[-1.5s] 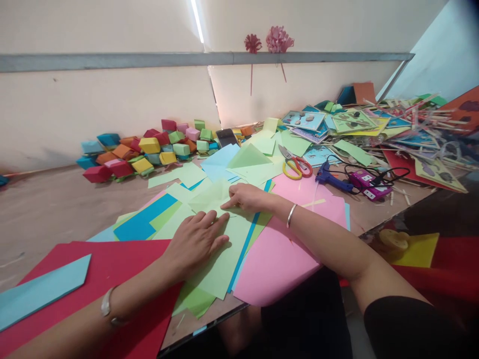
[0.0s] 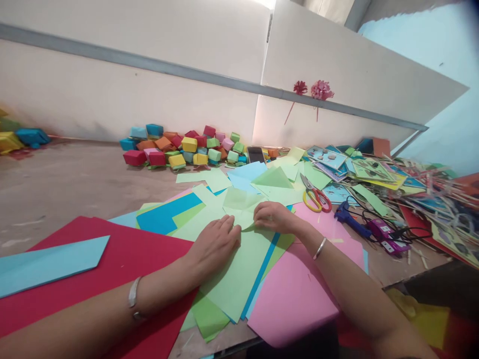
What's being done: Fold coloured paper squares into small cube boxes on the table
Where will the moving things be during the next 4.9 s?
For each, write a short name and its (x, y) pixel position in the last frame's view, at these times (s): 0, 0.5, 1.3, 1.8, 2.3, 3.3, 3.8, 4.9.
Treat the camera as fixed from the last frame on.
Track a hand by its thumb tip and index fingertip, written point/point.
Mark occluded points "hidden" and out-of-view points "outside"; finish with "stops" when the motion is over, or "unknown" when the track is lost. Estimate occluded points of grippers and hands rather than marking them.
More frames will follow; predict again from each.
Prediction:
left hand: (233, 236)/(235, 236) (234, 234)/(235, 240) (235, 234)/(240, 231) (237, 233)/(240, 232) (237, 234)/(244, 230) (237, 234)/(241, 236) (237, 230)/(244, 225) (237, 239)/(239, 240)
right hand: (254, 222)/(256, 226) (246, 214)/(254, 217) (246, 213)/(251, 214) (245, 212)/(251, 211) (248, 217)/(258, 215) (257, 217)/(266, 216) (275, 203)/(261, 192) (250, 221)/(258, 224)

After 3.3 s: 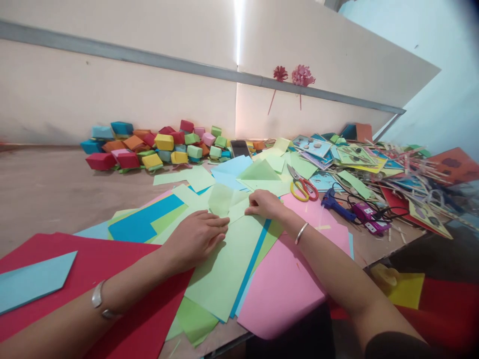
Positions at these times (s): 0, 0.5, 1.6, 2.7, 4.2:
light green folded paper square: (228, 204) (232, 204) (230, 212) (229, 211) (239, 210)
left hand: (224, 232)/(229, 233) (223, 228)/(231, 222) (225, 237)/(227, 238) (224, 240)/(228, 233) (225, 231)/(229, 231)
right hand: (245, 212)/(254, 211) (263, 196)/(248, 186) (238, 217)/(246, 219) (236, 215)/(243, 215) (259, 200)/(253, 197)

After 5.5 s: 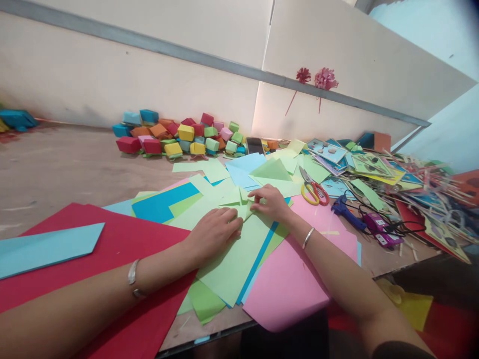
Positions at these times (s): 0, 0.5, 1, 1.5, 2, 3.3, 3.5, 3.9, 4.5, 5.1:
left hand: (236, 229)/(239, 226) (239, 227)/(241, 228) (239, 230)/(240, 230) (245, 231)/(250, 219) (244, 232)/(250, 219) (245, 232)/(250, 219) (245, 233)/(250, 219) (245, 231)/(251, 219) (237, 223)/(236, 222) (235, 218)/(234, 220)
right hand: (250, 205)/(248, 199) (248, 203)/(248, 204) (246, 205)/(249, 206) (246, 206)/(250, 204) (257, 206)/(264, 205) (259, 205)/(259, 206) (257, 206)/(260, 208) (253, 211)/(257, 212) (254, 213)/(250, 208) (245, 229)/(249, 217)

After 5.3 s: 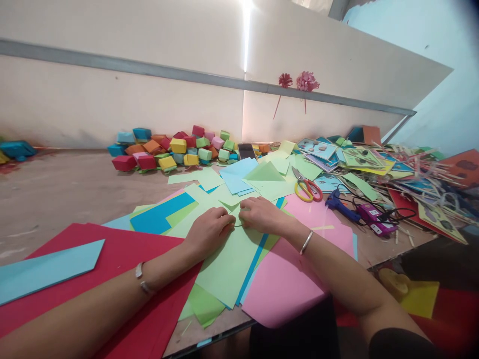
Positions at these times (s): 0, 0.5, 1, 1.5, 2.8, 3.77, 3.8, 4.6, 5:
light green folded paper square: (236, 212) (236, 211) (235, 213) (234, 210) (227, 212) (228, 211) (228, 211) (230, 203) (231, 204)
left hand: (231, 222)/(233, 223) (231, 223)/(230, 220) (225, 219)/(224, 227) (225, 215)/(222, 219) (224, 204)/(215, 191) (233, 226)/(236, 215) (233, 226)/(237, 215) (232, 210)/(227, 214) (232, 208)/(230, 212)
right hand: (244, 222)/(245, 220) (254, 212)/(251, 216) (246, 211)/(245, 217) (244, 206)/(246, 210) (235, 217)/(236, 215) (237, 217)/(239, 218) (237, 215)/(240, 217) (238, 204)/(242, 186) (237, 206)/(244, 208)

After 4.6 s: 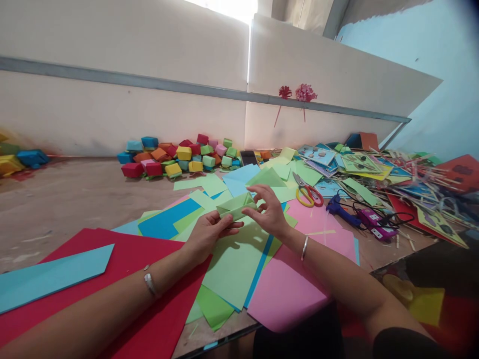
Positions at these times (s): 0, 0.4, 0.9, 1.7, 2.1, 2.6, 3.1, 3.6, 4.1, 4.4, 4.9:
light green folded paper square: (235, 207) (235, 209) (236, 211) (234, 211) (226, 212) (231, 219) (233, 220) (240, 226) (239, 227) (241, 224) (241, 222)
left hand: (237, 214)/(232, 219) (237, 213)/(234, 217) (236, 215)/(234, 214) (225, 211)/(226, 205) (231, 213)/(228, 214) (234, 223)/(242, 210) (230, 225)/(240, 211) (232, 233)/(244, 215) (236, 233)/(246, 215) (242, 235)/(251, 225) (238, 230)/(249, 222)
right hand: (242, 209)/(246, 191) (241, 211)/(248, 212) (242, 210)/(249, 212) (248, 213)/(246, 211) (242, 221)/(241, 216) (235, 229)/(238, 230) (241, 220)/(236, 223) (240, 225)/(242, 229) (240, 226)/(243, 229) (246, 222)/(250, 228) (243, 222)/(251, 221)

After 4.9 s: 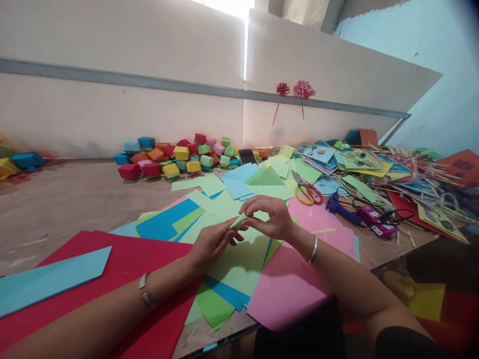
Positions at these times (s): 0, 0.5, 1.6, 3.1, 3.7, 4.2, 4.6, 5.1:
light green folded paper square: (239, 221) (242, 221) (236, 229) (235, 228) (236, 224) (228, 209) (235, 215) (234, 216)
left hand: (236, 230)/(248, 222) (236, 230)/(247, 227) (231, 228)/(231, 229) (233, 225)/(233, 231) (234, 223)/(234, 224) (234, 216)/(242, 214) (234, 222)/(242, 220) (231, 224)/(241, 219)
right hand: (241, 222)/(249, 220) (241, 224)/(240, 216) (237, 232)/(238, 228) (239, 226)/(241, 232) (238, 223)/(242, 228) (231, 232)/(241, 236) (244, 215)/(238, 209) (236, 222)/(240, 223)

